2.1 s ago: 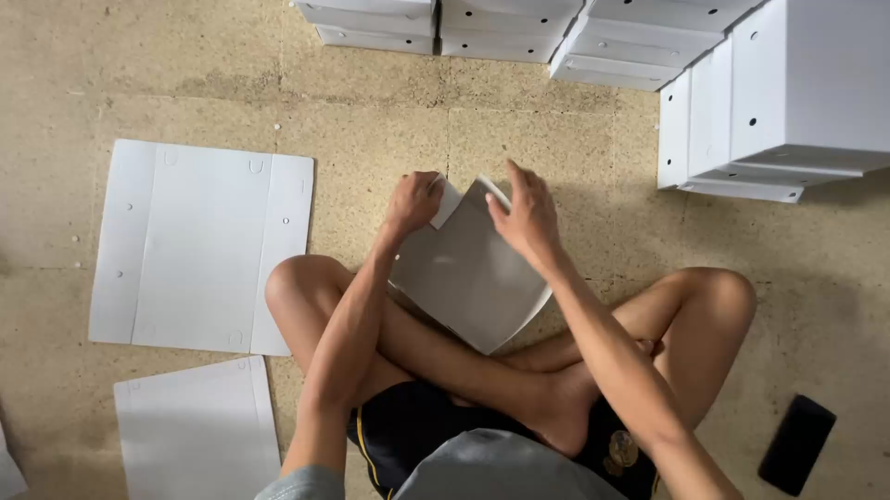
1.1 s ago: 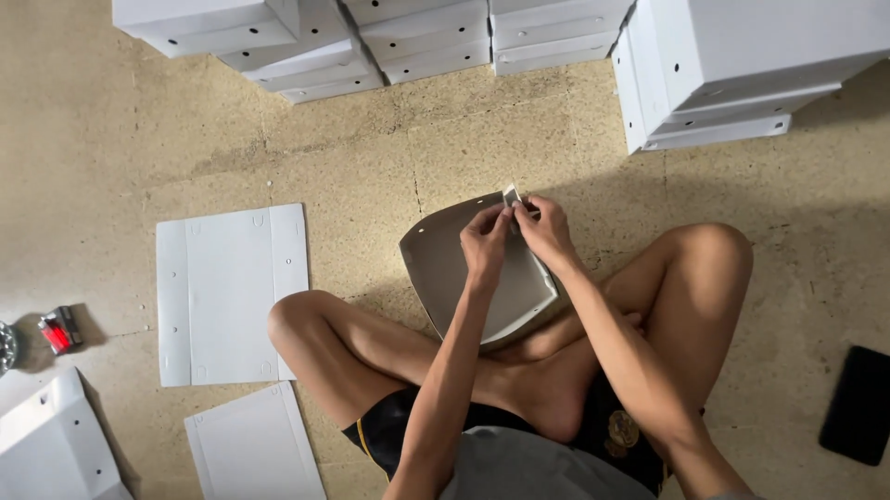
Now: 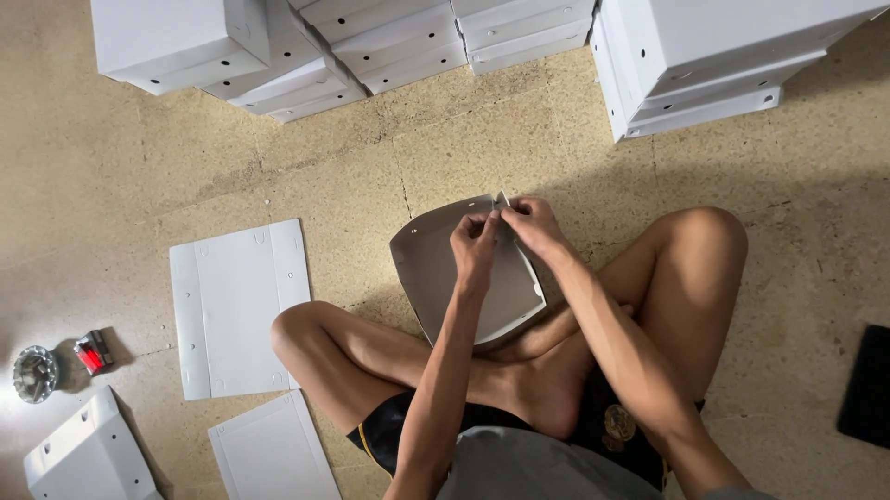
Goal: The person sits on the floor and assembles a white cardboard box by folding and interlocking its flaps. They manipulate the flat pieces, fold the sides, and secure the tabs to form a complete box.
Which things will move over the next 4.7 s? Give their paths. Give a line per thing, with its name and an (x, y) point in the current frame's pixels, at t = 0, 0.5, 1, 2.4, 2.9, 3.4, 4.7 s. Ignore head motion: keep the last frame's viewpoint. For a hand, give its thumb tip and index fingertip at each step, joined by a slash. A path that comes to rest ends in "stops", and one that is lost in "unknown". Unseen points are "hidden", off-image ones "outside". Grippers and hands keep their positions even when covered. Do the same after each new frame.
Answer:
deep white cardboard box: (466, 271) (464, 272) (456, 272) (461, 282) (463, 280) (444, 282) (458, 261)
left hand: (496, 213)/(494, 220) (498, 213)/(500, 219) (500, 215)/(500, 220) (434, 231)/(439, 240) (429, 241)/(441, 238) (406, 297)/(360, 267) (400, 243)/(402, 221)
right hand: (494, 209)/(498, 217) (500, 210)/(500, 216) (498, 202)/(496, 210) (502, 212)/(502, 222) (504, 209)/(502, 221) (471, 292)/(501, 229) (483, 205)/(473, 187)

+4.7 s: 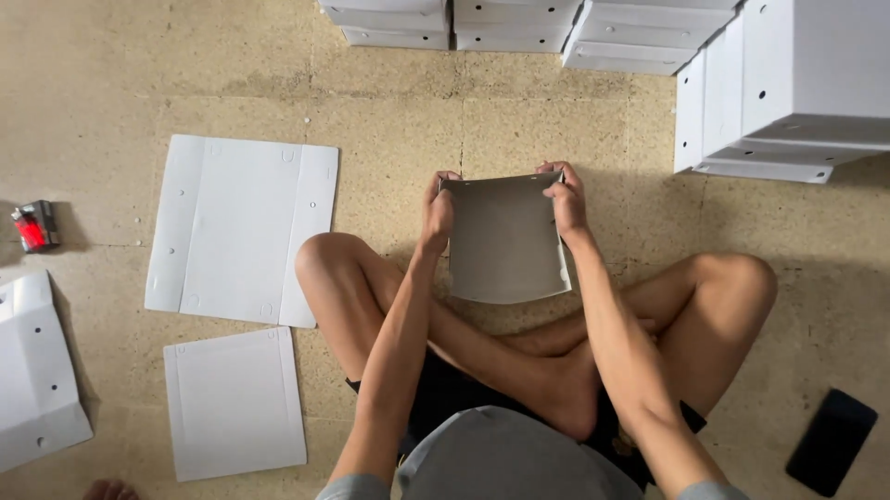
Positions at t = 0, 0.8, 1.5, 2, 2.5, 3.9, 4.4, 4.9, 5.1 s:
deep white cardboard box: (508, 239) (509, 236) (484, 194) stops
white cardboard lid sheet: (235, 403) (235, 403) (235, 403) (235, 403) (235, 403) (235, 403) (230, 404) (222, 407) (153, 404)
left hand: (452, 205)/(460, 184) (453, 187)/(434, 158) (253, 437)/(218, 425) (267, 430)/(232, 411) (268, 430)/(232, 411) (268, 430)/(235, 410) (267, 431)/(233, 410) (279, 415)/(238, 399) (174, 476)/(150, 457)
right hand: (545, 192)/(539, 172) (559, 200)/(572, 172) (307, 243)/(289, 223) (266, 372)/(261, 331) (267, 362)/(264, 341) (278, 346)/(283, 328) (254, 352)/(251, 345) (237, 376)/(233, 360) (315, 343)/(306, 321)

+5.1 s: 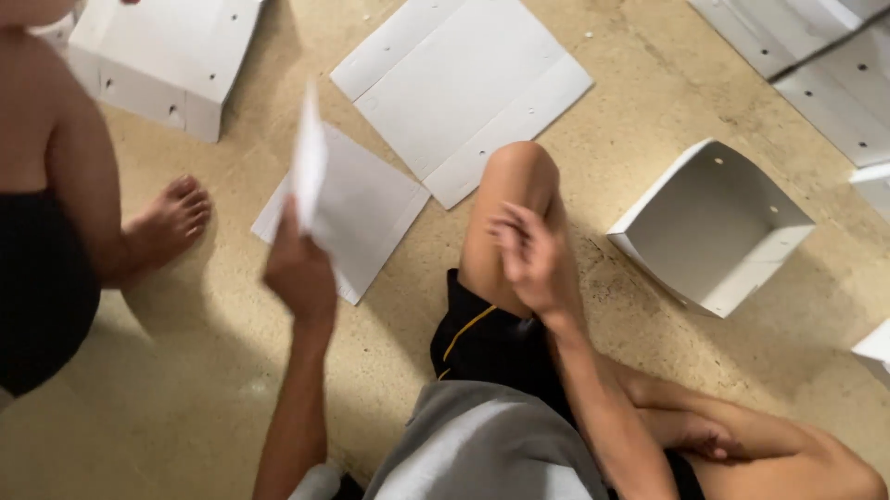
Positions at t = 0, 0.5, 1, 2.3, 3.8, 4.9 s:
deep white cardboard box: (711, 228) (712, 199) (753, 130) stops
white cardboard lid sheet: (309, 160) (498, 206) (665, 295) (685, 282) (701, 282) (669, 275)
left hand: (306, 232)/(292, 201) (429, 207)/(424, 207) (606, 231)/(596, 230) (636, 226)/(646, 225) (686, 302)/(681, 250) (633, 211)/(642, 186)
right hand: (503, 230)/(503, 205) (679, 267)/(698, 260) (772, 291)/(750, 277) (738, 304)/(760, 293) (718, 273)/(768, 264) (717, 306)/(735, 309)

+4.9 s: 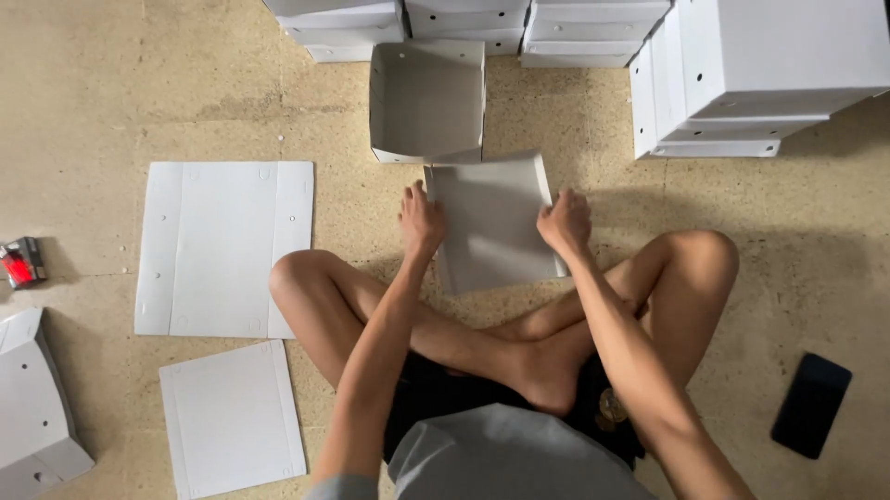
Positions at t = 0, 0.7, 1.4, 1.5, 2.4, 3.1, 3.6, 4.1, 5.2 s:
white cardboard lid sheet: (494, 222) (495, 226) (499, 231) (501, 233) (498, 234) (499, 240) (497, 245) (496, 234) (529, 204)
left hand: (434, 204)/(422, 184) (431, 184)/(428, 184) (442, 191)/(443, 197) (443, 196)/(442, 201) (468, 203)/(460, 172) (465, 201)/(471, 192) (479, 222)/(479, 194) (435, 192)/(445, 185) (511, 146)/(520, 116)
right hand: (546, 209)/(560, 198) (544, 164)/(546, 163) (547, 188)/(543, 181) (546, 196)/(544, 188) (512, 197)/(514, 164) (517, 189)/(514, 184) (519, 210)/(504, 186) (575, 208)/(594, 191) (521, 138)/(516, 138)

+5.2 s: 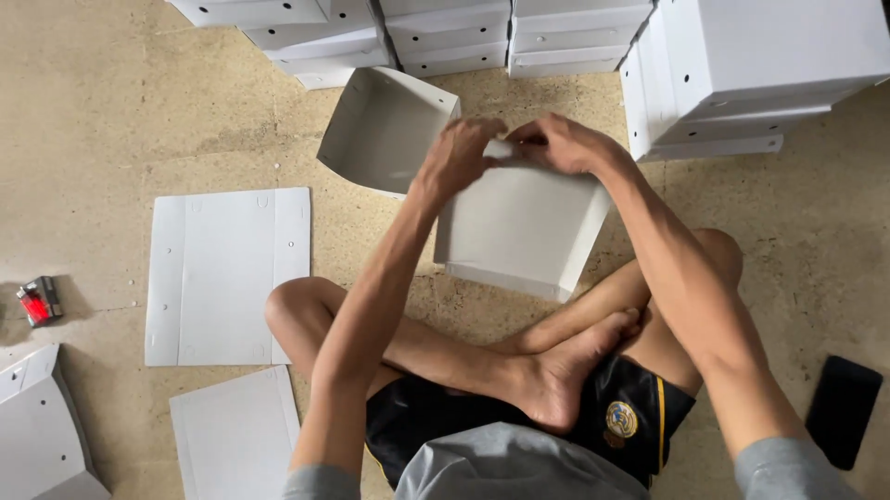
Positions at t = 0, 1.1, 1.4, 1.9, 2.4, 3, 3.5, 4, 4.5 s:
white cardboard lid sheet: (521, 219) (523, 238) (523, 241) (525, 240) (526, 228) (519, 235) (509, 239) (509, 246) (509, 246)
left hand: (501, 163)/(507, 132) (486, 194)/(498, 183) (507, 223)/(507, 190) (477, 195)/(471, 193) (467, 193)/(456, 185) (473, 203)/(467, 163) (553, 175)/(556, 176) (550, 181)/(547, 182) (554, 183)/(551, 184)
right hand: (508, 156)/(503, 155) (551, 197)/(538, 181) (524, 219)/(521, 186) (540, 182)/(544, 179) (573, 189)/(615, 163) (570, 187)/(577, 175) (575, 189)/(575, 178) (566, 184)/(568, 184) (559, 190)/(554, 192)

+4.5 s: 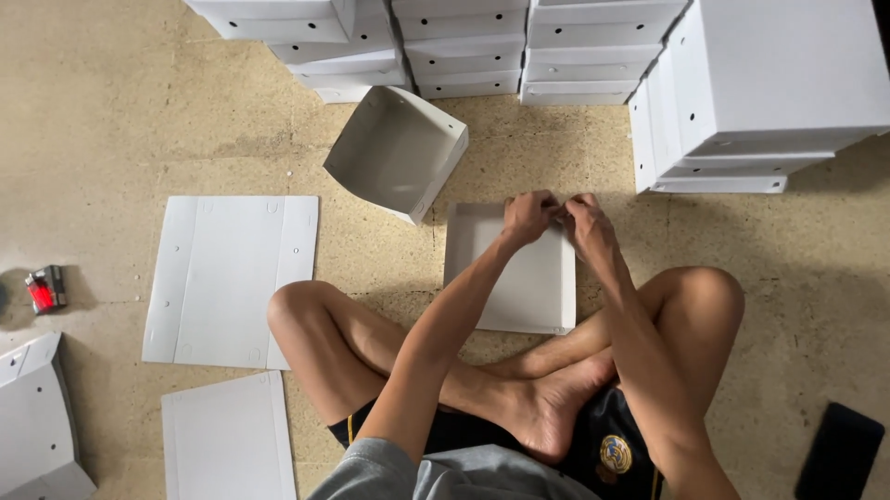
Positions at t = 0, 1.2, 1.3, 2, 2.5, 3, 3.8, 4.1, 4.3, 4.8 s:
white cardboard lid sheet: (510, 267) (520, 214) (512, 216) (492, 217) (489, 215) stops
left hand: (559, 207)/(556, 208) (539, 294)/(538, 286) (535, 296)/(531, 290) (522, 283)/(521, 285) (517, 277)/(515, 282) stops
right hand: (564, 215)/(559, 217) (548, 278)/(553, 283) (543, 277)/(545, 288) (531, 281)/(534, 274) (525, 279)/(532, 273) (524, 276)/(530, 271) (519, 271)/(526, 270) stops

